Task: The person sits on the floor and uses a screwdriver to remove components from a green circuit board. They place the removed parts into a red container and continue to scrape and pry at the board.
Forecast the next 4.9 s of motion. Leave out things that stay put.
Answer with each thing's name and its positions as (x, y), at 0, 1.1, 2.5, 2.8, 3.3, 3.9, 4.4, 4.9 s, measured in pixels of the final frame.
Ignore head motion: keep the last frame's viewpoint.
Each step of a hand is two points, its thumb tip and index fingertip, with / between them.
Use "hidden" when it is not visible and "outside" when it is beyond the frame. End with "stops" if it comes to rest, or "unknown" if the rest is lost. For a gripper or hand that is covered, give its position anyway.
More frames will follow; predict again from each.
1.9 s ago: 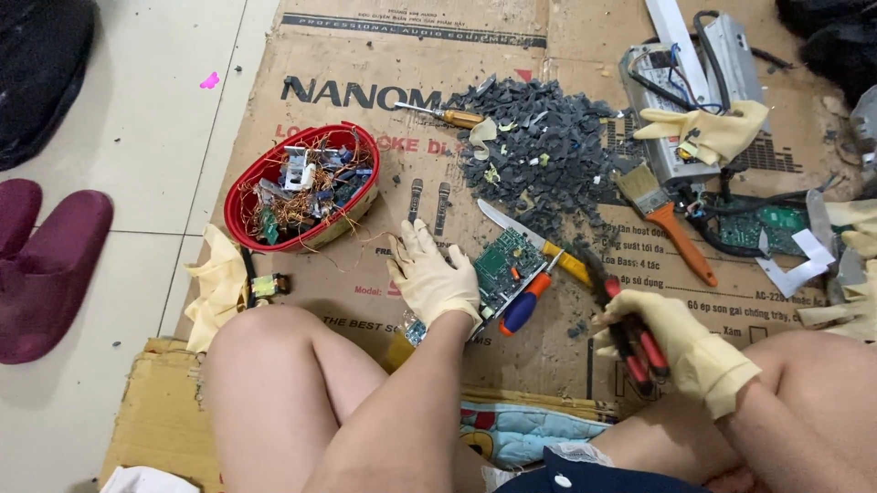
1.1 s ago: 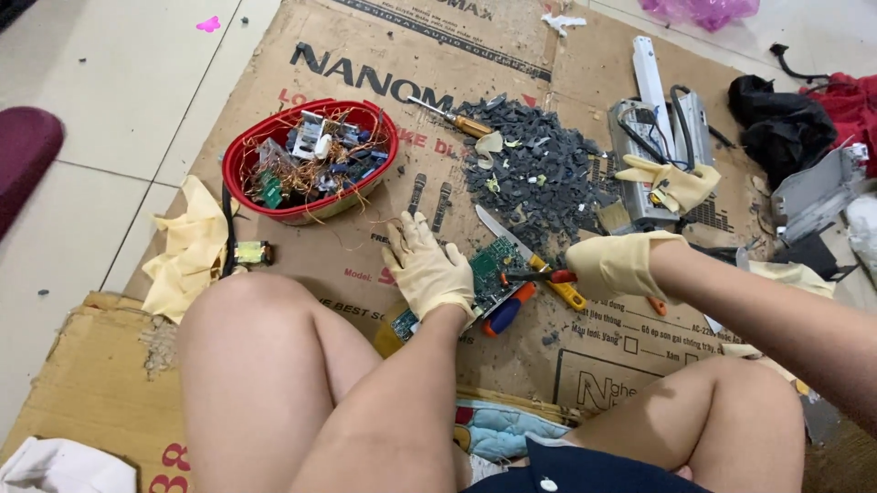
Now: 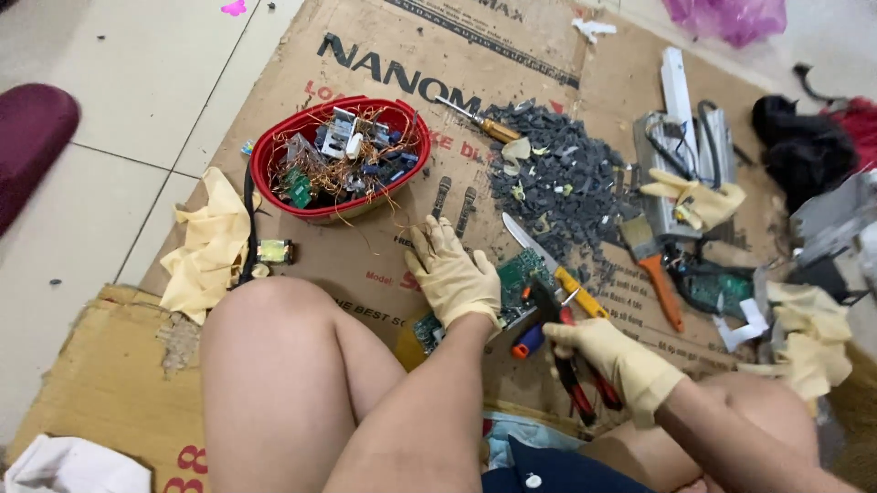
green circuit board: (496, 297) (496, 297) (496, 297) (496, 297) (496, 297) (496, 297) (496, 297) (481, 310)
red and black pliers: (569, 345) (569, 256) (565, 281) (573, 296) (614, 274) (659, 301) (652, 327) (652, 327)
blue and orange screwdriver: (537, 333) (537, 333) (537, 333) (537, 333) (537, 333) (537, 333) (531, 318) (554, 353)
small orange component: (526, 292) (526, 292) (511, 286) (504, 273) (559, 213) stops
left hand: (481, 252)/(442, 219) (465, 254)/(430, 216) (467, 251)/(433, 215) (475, 248)/(436, 213) (470, 250)/(434, 215) (466, 251)/(429, 217) (467, 255)/(429, 219) (508, 297)/(451, 256)
right hand: (544, 326)/(558, 342) (607, 249)/(589, 250) (586, 286)/(588, 273) (592, 320)/(594, 311) (685, 296)/(663, 300) (647, 317)/(640, 321) (535, 312)/(539, 335) (568, 348)/(560, 352)

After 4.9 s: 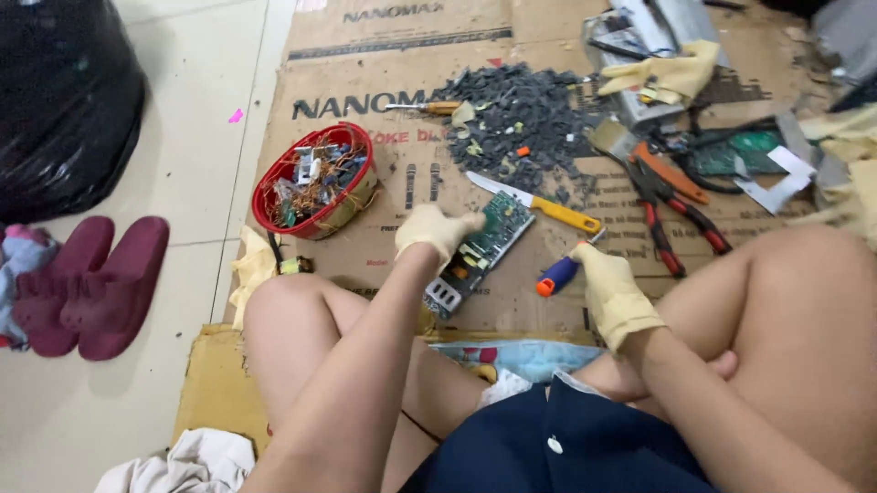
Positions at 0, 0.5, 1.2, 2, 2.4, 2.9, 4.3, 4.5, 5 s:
green circuit board: (477, 252) (485, 260) (447, 228) (490, 269) (493, 269) stops
blue and orange screwdriver: (569, 266) (592, 268) (605, 237) (577, 294) (563, 292) (545, 282) (561, 299) (562, 301) (566, 284)
left hand: (487, 230)/(439, 220) (477, 294)/(451, 255) (447, 263)/(428, 223) (492, 312)/(477, 258) (493, 302)/(481, 260) (491, 297)/(480, 256) stops
right hand: (572, 255)/(578, 264) (579, 269)/(580, 270) (595, 249)/(607, 247) (572, 306)/(583, 292) (559, 300)/(567, 294) (547, 286)/(566, 273) (553, 308)/(564, 300) (556, 310)/(568, 299) (564, 295)/(571, 285)

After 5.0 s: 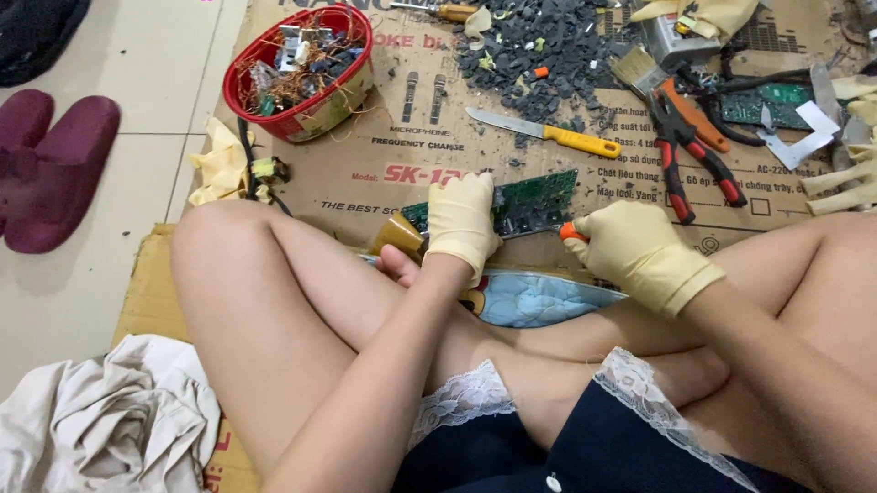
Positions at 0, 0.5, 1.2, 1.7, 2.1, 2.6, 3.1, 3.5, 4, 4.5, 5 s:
green circuit board: (496, 210) (489, 212) (495, 210) (496, 212) (491, 208) (495, 206) (497, 204) (497, 205) (497, 206) (481, 180) (486, 47)
blue and orange screwdriver: (571, 233) (545, 236) (543, 250) (591, 232) (570, 230) (559, 220) (570, 239) (598, 234) (575, 237) (632, 197) (648, 216)
left hand: (494, 243)/(484, 192) (488, 242)/(480, 193) (494, 246)/(482, 198) (492, 246)/(483, 202) (486, 231)/(481, 198) (488, 233)/(484, 191) (490, 238)/(484, 196) (492, 237)/(483, 194) (494, 231)/(487, 196) (475, 195)/(471, 171) (452, 52)/(465, 31)
right hand: (570, 243)/(576, 234) (545, 250)/(564, 252) (531, 252)/(537, 273) (573, 239)/(578, 262) (565, 231)/(580, 237) (554, 227)/(576, 231) (559, 249)/(568, 246) (615, 227)/(593, 257) (575, 228)/(595, 245) (630, 207)/(633, 225) (642, 215)/(643, 230)

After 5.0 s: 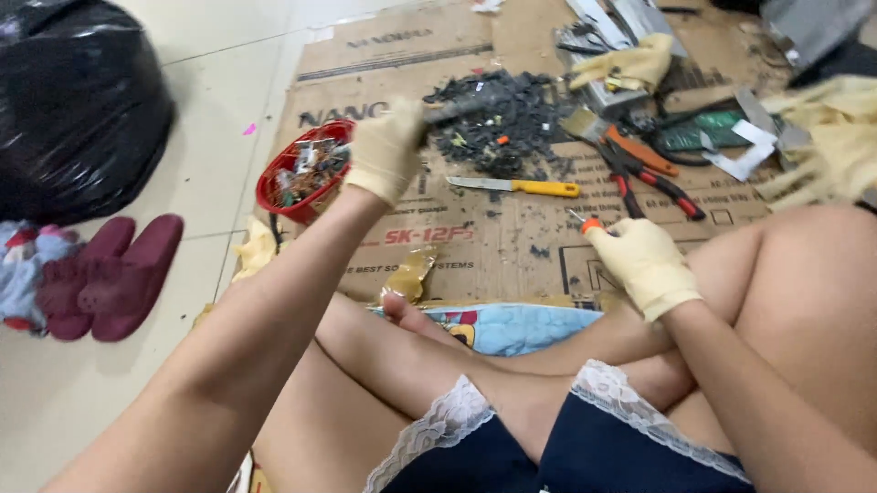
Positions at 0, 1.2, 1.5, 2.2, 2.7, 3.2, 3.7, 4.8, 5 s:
green circuit board: (428, 120) (433, 182) (396, 169) (321, 222) (258, 241) (275, 243) (327, 246) (342, 261) (340, 260)
orange-handled paintbrush: (617, 140) (605, 133) (618, 108) (504, 201) (391, 229) (398, 241) (463, 237) (549, 220) (558, 150)
left hand: (403, 129)/(407, 113) (421, 181)/(416, 172) (383, 182)/(390, 178) (327, 242)/(314, 220) (285, 252)/(254, 247) (286, 256)/(239, 231) (344, 266)/(318, 237) (346, 280)/(330, 258) (344, 279)/(330, 257)
right hand: (587, 226)/(599, 240) (633, 147)/(641, 148) (638, 135)/(647, 134) (521, 199)/(532, 186) (422, 214)/(410, 208) (397, 212)/(408, 215) (465, 208)/(471, 202) (561, 204)/(548, 199) (572, 155)/(563, 143)

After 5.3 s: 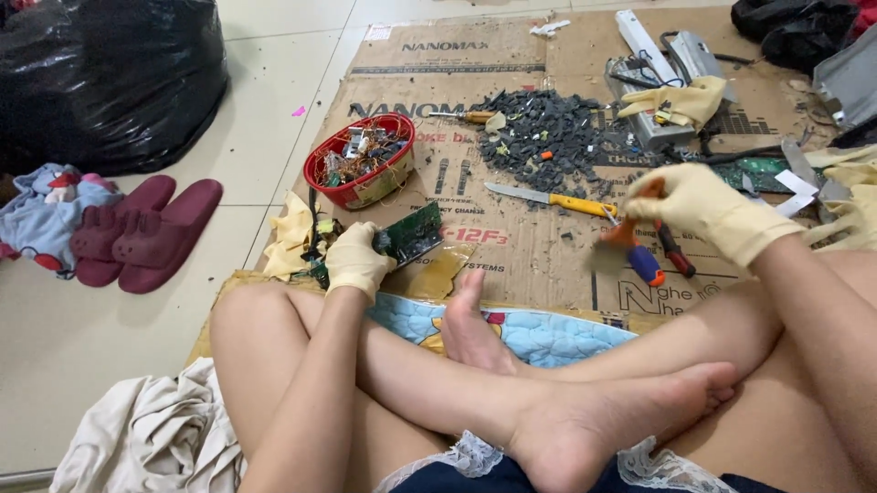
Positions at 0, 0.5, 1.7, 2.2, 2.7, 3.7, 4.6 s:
orange-handled paintbrush: (628, 226) (634, 202) (568, 150) (519, 183) (468, 145) (482, 173) (650, 140)
yellow-handled knife: (550, 199) (550, 199) (566, 176) stops
left hand: (387, 264)/(378, 237) (387, 261)/(378, 236) (392, 256)/(384, 234) (391, 255)/(386, 235) (384, 246)/(383, 231) (381, 249)/(384, 233) (384, 255)/(379, 242)
right hand: (634, 215)/(626, 205) (649, 206)/(635, 200) (574, 157)/(570, 144) (542, 178)/(546, 166) (496, 134)/(498, 132) (521, 154)/(515, 153) (674, 136)/(674, 125)

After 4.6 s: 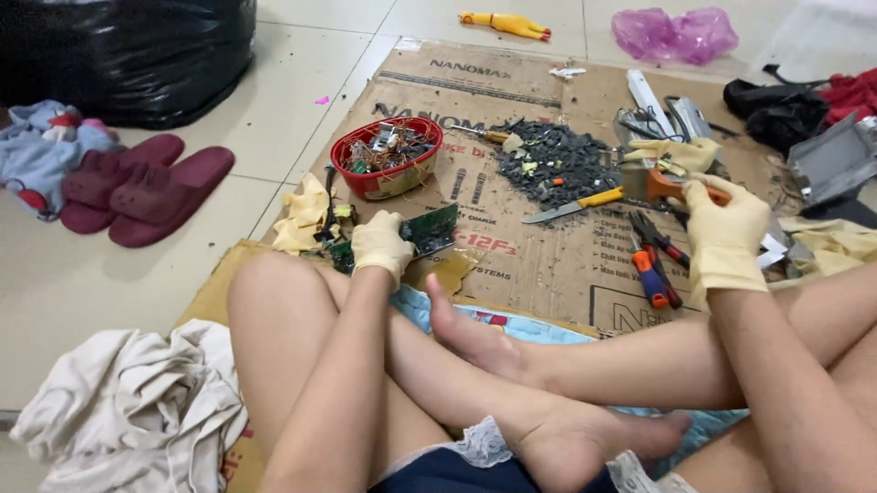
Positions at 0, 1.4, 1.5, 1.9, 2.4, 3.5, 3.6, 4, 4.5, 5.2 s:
orange-handled paintbrush: (671, 186) (713, 265) (732, 313) (711, 266) (664, 233) (643, 209) (592, 241) (648, 220) (585, 252) (597, 228)
left hand: (400, 246)/(397, 233) (397, 243)/(401, 227) (395, 243)/(402, 231) (396, 245)/(403, 233) (407, 242)/(409, 225) (409, 241)/(408, 223) (410, 239)/(409, 222) (407, 243)/(405, 228) (412, 244)/(404, 231) (425, 244)/(400, 233)
right hand: (693, 186)/(695, 177) (739, 227)/(742, 240) (751, 251)/(749, 276) (804, 238)/(793, 251) (724, 217)/(712, 222) (679, 217)/(671, 217) (650, 235)/(636, 238) (685, 224)/(671, 225) (621, 246)/(622, 251) (627, 240)/(626, 241)

